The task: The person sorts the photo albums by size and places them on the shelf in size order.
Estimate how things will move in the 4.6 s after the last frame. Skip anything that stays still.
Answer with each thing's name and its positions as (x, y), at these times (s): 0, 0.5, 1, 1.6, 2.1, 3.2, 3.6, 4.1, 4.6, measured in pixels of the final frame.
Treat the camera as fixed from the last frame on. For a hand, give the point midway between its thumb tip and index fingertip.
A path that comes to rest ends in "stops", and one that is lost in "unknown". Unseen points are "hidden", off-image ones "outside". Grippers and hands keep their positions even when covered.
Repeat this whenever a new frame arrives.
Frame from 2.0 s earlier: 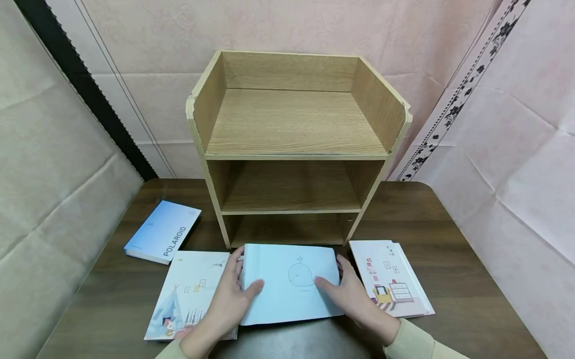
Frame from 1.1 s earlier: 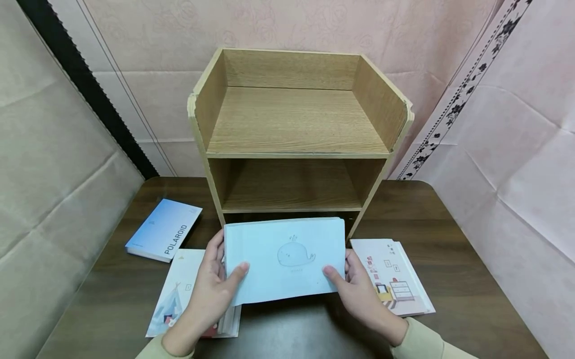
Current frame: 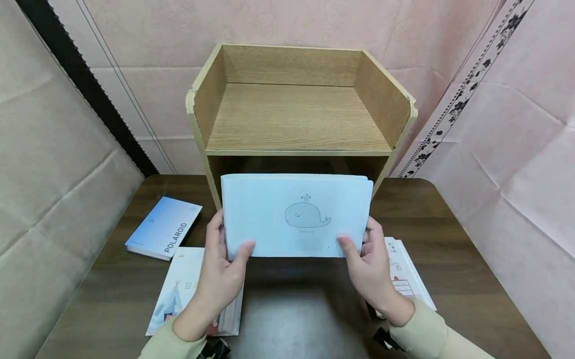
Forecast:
stack of light blue whale albums: (296, 216) (297, 198) (302, 170) (301, 158) (304, 147) (300, 123) stops
left hand: (239, 224) (231, 210) (239, 193) (241, 184) (240, 169) (251, 138) (245, 144) (250, 179) (239, 139)
right hand: (345, 226) (344, 221) (360, 196) (364, 186) (370, 173) (358, 146) (361, 148) (369, 184) (367, 150)

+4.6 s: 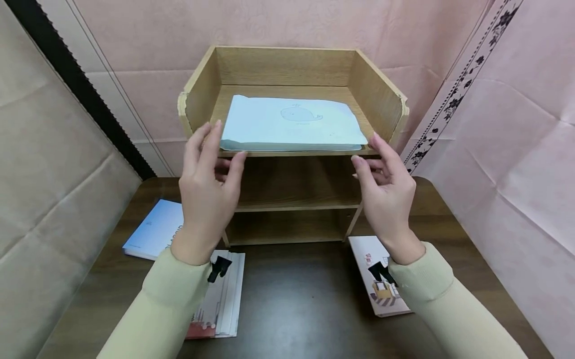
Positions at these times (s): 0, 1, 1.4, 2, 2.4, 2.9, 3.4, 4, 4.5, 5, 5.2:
stack of white albums with furniture illustration: (382, 276) (382, 276) (382, 276) (382, 276) (382, 276) (375, 271) (377, 271) (378, 271) (376, 265) (359, 257) (352, 253)
left hand: (231, 140) (247, 176) (295, 229) (333, 263) (353, 276) (365, 282) (368, 285) (367, 287) (362, 280) (346, 266) (341, 261)
right hand: (359, 149) (364, 176) (372, 225) (394, 251) (404, 260) (405, 264) (404, 268) (403, 267) (399, 262) (391, 254) (384, 248)

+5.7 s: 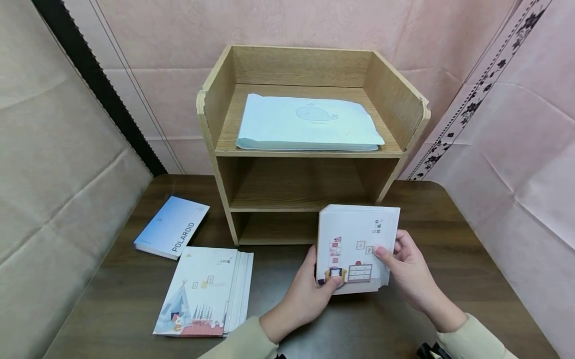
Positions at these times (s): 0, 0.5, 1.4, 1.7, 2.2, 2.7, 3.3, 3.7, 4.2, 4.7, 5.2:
stack of white albums with furniture illustration: (357, 248) (336, 241) (302, 213) (297, 207) (291, 202) (283, 196) (273, 190) (269, 187) (268, 182) stops
left hand: (335, 259) (311, 251) (278, 225) (273, 222) (266, 221) (259, 218) (250, 214) (246, 212) (248, 208) stops
right hand: (376, 243) (360, 240) (328, 239) (322, 235) (315, 232) (308, 224) (299, 218) (293, 219) (287, 213) stops

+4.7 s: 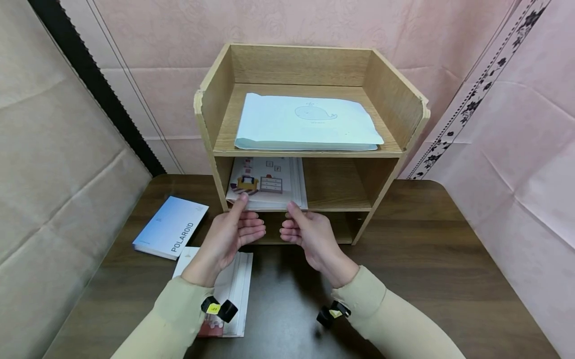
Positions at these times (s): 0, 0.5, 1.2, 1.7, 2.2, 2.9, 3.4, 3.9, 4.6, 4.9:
stack of white albums with tent illustration: (217, 291) (217, 291) (217, 291) (217, 291) (217, 291) (208, 292) (216, 298) (233, 295) (262, 283) (269, 279)
left hand: (248, 206) (248, 205) (247, 231) (225, 251) (204, 262) (201, 266) (206, 266) (219, 257) (238, 249) (245, 247)
right hand: (285, 211) (285, 210) (282, 225) (270, 245) (260, 255) (253, 260) (253, 264) (265, 267) (285, 256) (288, 255)

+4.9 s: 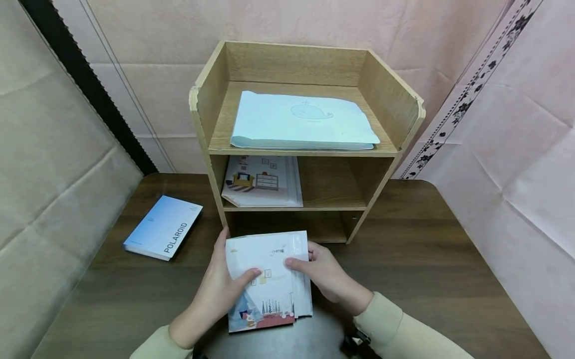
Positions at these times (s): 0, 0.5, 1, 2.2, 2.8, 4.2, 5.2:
stack of white albums with tent illustration: (267, 279) (282, 264) (293, 244) (294, 218) (312, 201) (323, 191) (325, 184)
left hand: (240, 247) (254, 244) (273, 259) (278, 238) (293, 219) (306, 217) (311, 210)
right hand: (284, 255) (303, 242) (314, 226) (318, 241) (332, 233) (346, 217) (341, 208)

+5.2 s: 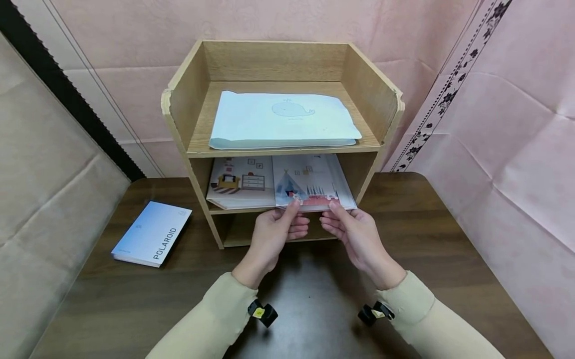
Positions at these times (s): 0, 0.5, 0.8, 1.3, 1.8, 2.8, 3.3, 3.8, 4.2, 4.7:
blue Polaroid album: (153, 233) (153, 233) (153, 233) (153, 233) (153, 233) (153, 233) (156, 233) (161, 243) (168, 255) (170, 255)
left hand: (298, 209) (297, 204) (295, 200) (290, 218) (247, 249) (155, 224) (142, 230) (148, 247) (154, 248) (154, 250)
right hand: (329, 206) (328, 204) (327, 203) (325, 211) (288, 238) (214, 257) (196, 260) (194, 259) (195, 259) (189, 261)

